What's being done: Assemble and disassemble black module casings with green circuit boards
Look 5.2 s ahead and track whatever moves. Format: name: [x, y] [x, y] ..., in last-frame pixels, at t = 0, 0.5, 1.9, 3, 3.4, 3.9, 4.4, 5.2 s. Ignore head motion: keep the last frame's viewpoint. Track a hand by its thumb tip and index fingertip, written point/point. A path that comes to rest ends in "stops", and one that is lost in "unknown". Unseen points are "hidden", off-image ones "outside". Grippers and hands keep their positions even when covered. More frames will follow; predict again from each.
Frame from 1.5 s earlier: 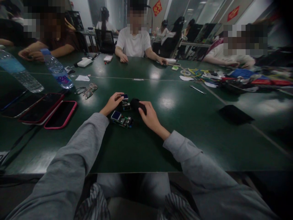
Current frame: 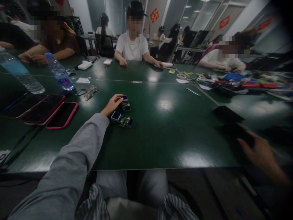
black module casing: [181, 118] [244, 132] stops

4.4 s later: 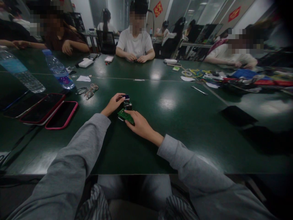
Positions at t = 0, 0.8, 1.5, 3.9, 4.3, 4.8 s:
black module casing: [238, 116] [238, 116] [238, 116] [205, 113] [147, 110] [144, 109]
green circuit board with display: [126, 117] [125, 118] [125, 119] [209, 109] [151, 104] [148, 103]
right hand: [127, 122]/[124, 111] [126, 123]/[123, 114] [126, 124]/[123, 114] [205, 108]/[207, 106] [153, 106]/[152, 100] [149, 104]/[147, 99]

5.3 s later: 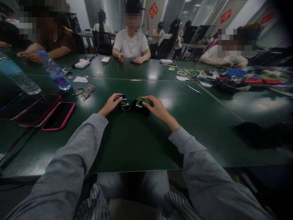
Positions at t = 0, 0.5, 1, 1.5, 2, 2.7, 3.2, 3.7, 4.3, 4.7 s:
black module casing: [141, 108] [141, 108] [141, 108] [140, 109] [140, 108] [139, 106] [142, 102] stops
green circuit board with display: [125, 103] [125, 103] [125, 103] [125, 103] [125, 103] [125, 103] [127, 107] [129, 110] [129, 112] [130, 113]
left hand: [122, 98]/[122, 95] [122, 98]/[122, 95] [122, 98]/[122, 95] [122, 98]/[122, 95] [122, 98]/[122, 95] [121, 98]/[122, 95] [123, 98]/[124, 100] [126, 100]/[123, 105] [125, 99]/[125, 104] [125, 100]/[125, 104]
right hand: [144, 103]/[141, 98] [145, 102]/[143, 97] [144, 103]/[142, 98] [144, 103]/[143, 97] [140, 103]/[139, 98] [142, 109]/[138, 102] [144, 104]/[140, 99] [129, 121]/[125, 113] [133, 119]/[126, 112] [135, 117]/[128, 110]

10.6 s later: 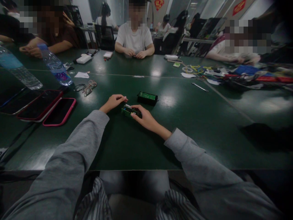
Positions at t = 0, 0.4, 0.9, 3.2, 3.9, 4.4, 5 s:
black module casing: [259, 133] [259, 133] [259, 133] hidden [126, 105] [129, 106] [129, 107]
green circuit board with display: [131, 112] [131, 111] [134, 109] hidden [128, 101] [128, 104] [129, 105]
left hand: [127, 98]/[127, 101] [127, 97]/[127, 101] [127, 97]/[127, 101] [126, 98]/[127, 100] [121, 89]/[125, 94] [125, 93]/[127, 97] [126, 95]/[127, 98]
right hand: [132, 115]/[131, 108] [136, 108]/[133, 107] [137, 107]/[136, 103] unknown

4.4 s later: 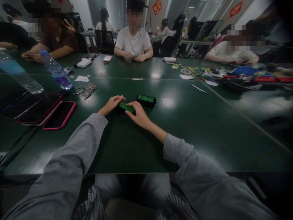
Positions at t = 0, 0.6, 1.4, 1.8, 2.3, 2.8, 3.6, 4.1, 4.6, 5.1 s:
right hand: [127, 112]/[126, 106] [127, 113]/[126, 106] [127, 114]/[126, 106] [128, 114]/[126, 106] [127, 114]/[126, 106] [128, 113]/[131, 104] stops

